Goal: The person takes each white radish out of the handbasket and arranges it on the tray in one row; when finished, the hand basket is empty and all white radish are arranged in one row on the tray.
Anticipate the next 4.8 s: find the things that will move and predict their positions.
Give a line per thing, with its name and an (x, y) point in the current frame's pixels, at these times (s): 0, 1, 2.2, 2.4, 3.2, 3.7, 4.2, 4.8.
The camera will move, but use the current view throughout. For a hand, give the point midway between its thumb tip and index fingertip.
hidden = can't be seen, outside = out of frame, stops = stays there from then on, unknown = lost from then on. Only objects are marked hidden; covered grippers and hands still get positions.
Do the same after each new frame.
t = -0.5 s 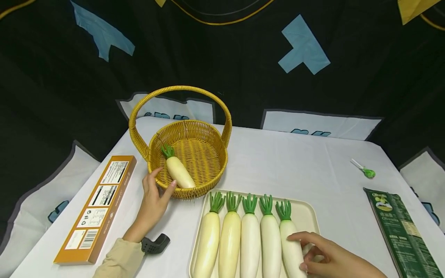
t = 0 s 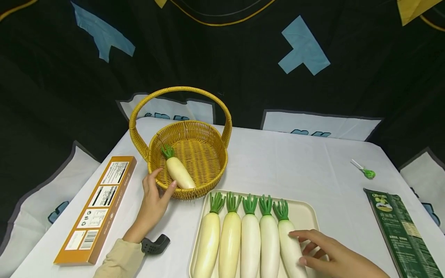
cream-white radish with green top: (179, 171) (179, 171) (179, 171) (179, 171) (179, 171) (179, 171) (180, 170) (179, 155)
right hand: (289, 244) (244, 208) (175, 148) (174, 155) (171, 165) (168, 171) (168, 169) (170, 150)

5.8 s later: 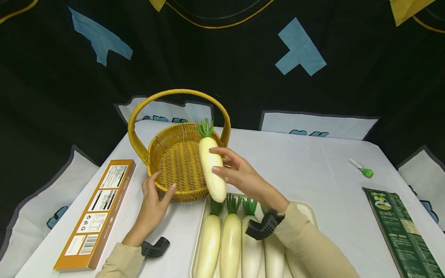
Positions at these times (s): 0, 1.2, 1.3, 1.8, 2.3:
cream-white radish with green top: (212, 167) (315, 248) (315, 248) (314, 251) hidden
right hand: (208, 160) (302, 242) (301, 243) (300, 251) unknown

